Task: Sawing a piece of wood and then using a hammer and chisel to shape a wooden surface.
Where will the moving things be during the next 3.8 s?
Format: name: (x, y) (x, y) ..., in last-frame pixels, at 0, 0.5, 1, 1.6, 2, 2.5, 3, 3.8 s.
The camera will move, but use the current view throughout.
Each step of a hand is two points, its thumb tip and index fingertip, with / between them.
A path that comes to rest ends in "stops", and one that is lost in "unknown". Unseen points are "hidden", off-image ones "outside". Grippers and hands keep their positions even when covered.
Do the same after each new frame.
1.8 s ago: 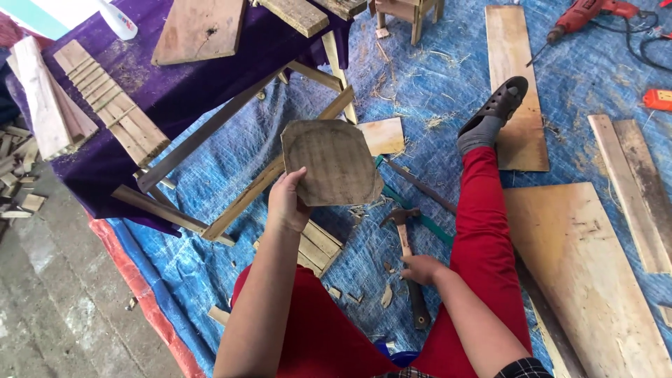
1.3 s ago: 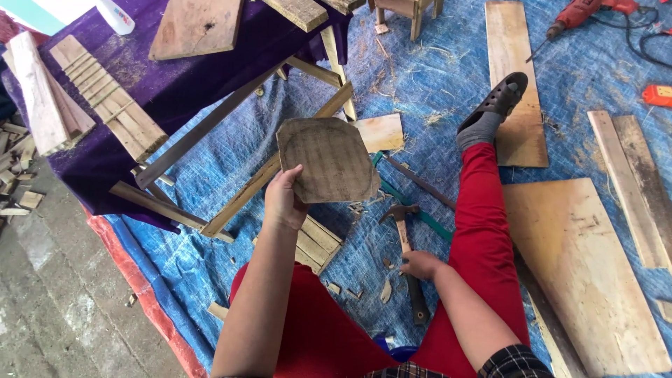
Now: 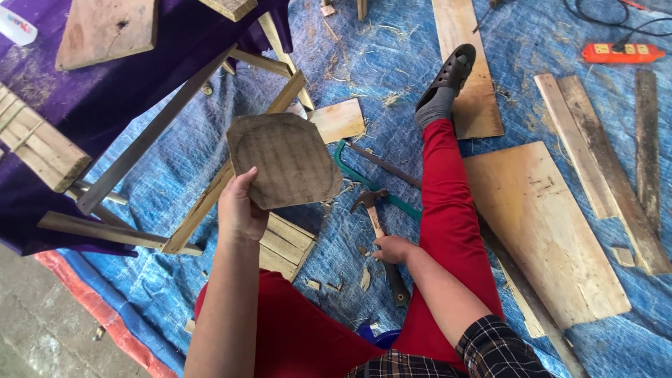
octagonal wooden board: (284, 161) (288, 157) (297, 154) (354, 204) (339, 211) (292, 238) (288, 252) (288, 252)
left hand: (252, 168)/(246, 164) (258, 172)/(251, 168) (229, 161)/(244, 163) (308, 203)/(294, 184) (399, 316)/(395, 309) (392, 331)/(390, 328) (279, 354)/(273, 293) (272, 339)/(262, 299)
right hand: (372, 255)/(374, 245) (375, 257)/(378, 247) (351, 228)/(344, 226) (369, 222)/(370, 220) (356, 233)/(363, 241) (318, 259)/(321, 270) (431, 199)/(436, 185) (397, 260)/(396, 249)

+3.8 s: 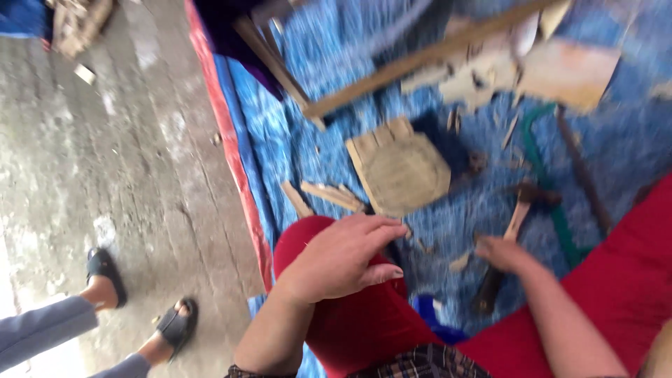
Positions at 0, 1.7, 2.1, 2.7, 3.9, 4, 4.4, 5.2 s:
octagonal wooden board: (405, 174) (405, 174) (405, 174) (405, 174) (415, 170) (434, 161) (469, 227) (492, 224)
piece of sandpaper: hidden hidden (468, 191) (508, 224) (499, 267) (511, 239) (477, 233) (487, 219)
right hand: (478, 250)/(481, 239) (480, 61)/(504, 37) (478, 201)/(483, 187) (532, 222)/(527, 209) (503, 253)/(500, 253) (503, 235)/(500, 245) (470, 235)/(464, 206) (469, 226)/(459, 207)

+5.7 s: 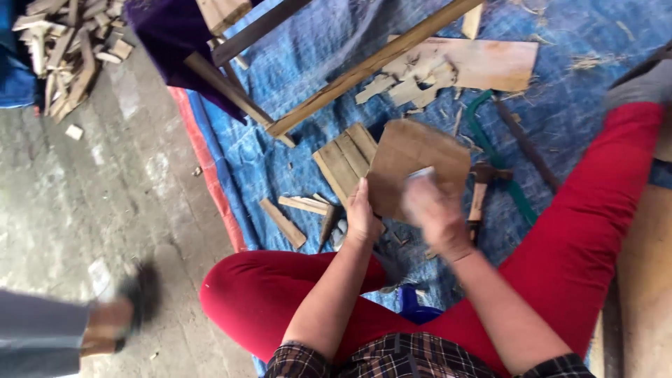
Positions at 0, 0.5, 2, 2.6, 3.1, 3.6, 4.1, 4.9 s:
octagonal wooden board: (418, 171) (416, 180) (367, 190) (400, 182) (413, 190) (422, 211) (421, 212) (389, 203)
piece of sandpaper: (420, 183) (424, 178) (447, 215) (414, 234) stops
left hand: (365, 174)/(375, 173) (368, 180)/(375, 180) (355, 203)/(334, 200) (363, 186)/(351, 184) (373, 189)/(369, 182) (391, 202)/(384, 202) (390, 212)/(378, 198) (325, 211)/(311, 204)
right hand: (411, 206)/(409, 185) (438, 210)/(420, 189) (454, 222)/(456, 212) (457, 183)/(462, 169) (451, 193)/(456, 186) (452, 202)/(463, 196) (457, 209)/(463, 201) (459, 218)/(458, 211)

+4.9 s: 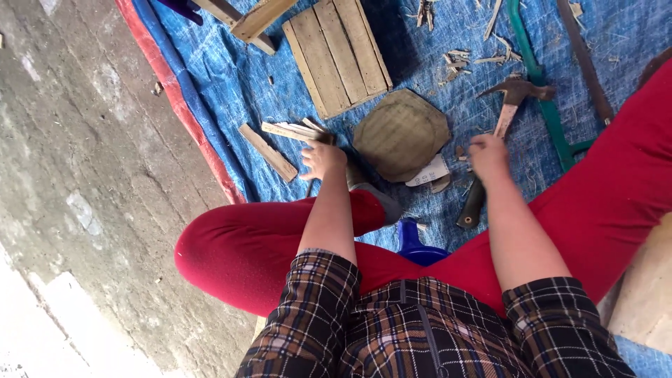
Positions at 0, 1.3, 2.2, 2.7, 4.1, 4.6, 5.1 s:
claw hammer: (494, 150) (516, 145) (557, 184) (554, 182) (542, 185) (524, 226) (515, 225)
chisel: (320, 152) (438, 99) (438, 114) (429, 116) (443, 123) (449, 125) (440, 115)
left hand: (324, 148)/(308, 141) (453, 107)/(439, 82) (441, 125)/(450, 103) (434, 125)/(444, 105) (443, 134)/(455, 117) (449, 138)/(459, 125) (449, 125)/(452, 106)
right hand: (471, 150)/(470, 143) (502, 126)/(501, 129) (534, 163)/(535, 160) (526, 162)/(533, 162) (524, 164)/(524, 162) (513, 212)/(489, 215) (511, 203)/(487, 214)

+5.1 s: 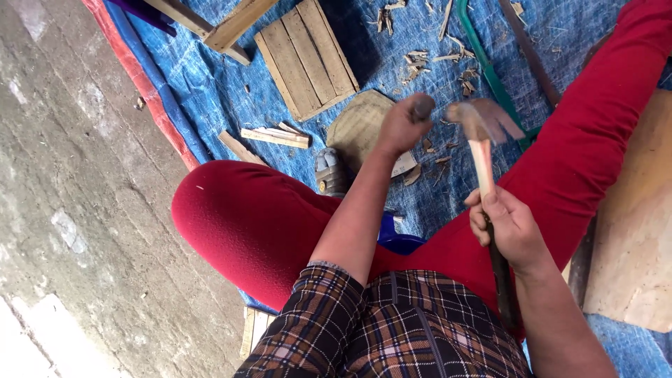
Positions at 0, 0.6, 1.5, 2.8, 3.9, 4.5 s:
chisel: (419, 112) (356, 173) (354, 166) (389, 91) (399, 105) (401, 105)
left hand: (430, 123)/(431, 105) (388, 155)/(385, 145) (389, 147)/(386, 133) (400, 90)/(403, 83) (418, 109)/(409, 95) (419, 104)/(407, 93)
right hand: (490, 190)/(470, 203) (487, 178)/(485, 177) (476, 182)/(476, 180) (478, 176)/(472, 176) (469, 177)/(470, 176) (468, 178)/(469, 176)

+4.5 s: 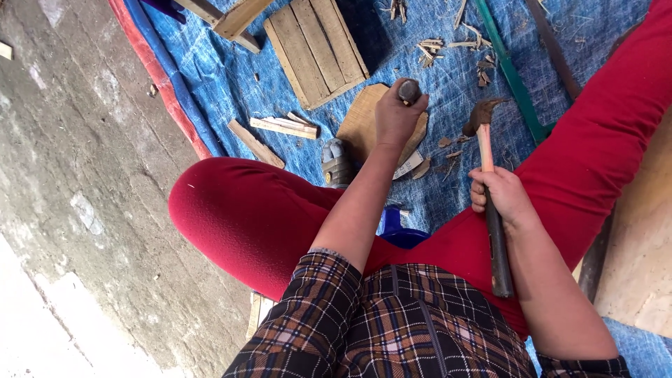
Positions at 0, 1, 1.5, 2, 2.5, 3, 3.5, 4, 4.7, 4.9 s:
claw hammer: (490, 191) (492, 193) (476, 188) (473, 186) (475, 184) (469, 190) (467, 189) (499, 185) (491, 187) (485, 183)
chisel: (407, 97) (414, 100) (430, 104) (430, 104) (435, 102) (429, 105) (431, 107) (406, 94) (414, 97) (418, 100)
left hand: (427, 97)/(415, 85) (430, 103)/(418, 90) (440, 107)/(436, 93) (442, 108)/(436, 92) (446, 106)/(439, 91) (441, 106)/(433, 94) (447, 112)/(433, 95) (426, 95)/(412, 87) (429, 100)/(415, 89) (432, 102)/(422, 94)
right hand: (473, 174)/(474, 172) (476, 181)/(474, 175) (467, 180)/(453, 182) (468, 172)/(452, 180) (476, 181)/(455, 186) (466, 175)/(450, 186) (464, 175)/(448, 185) (501, 172)/(478, 178) (490, 172)/(469, 179) (483, 173)/(463, 177)

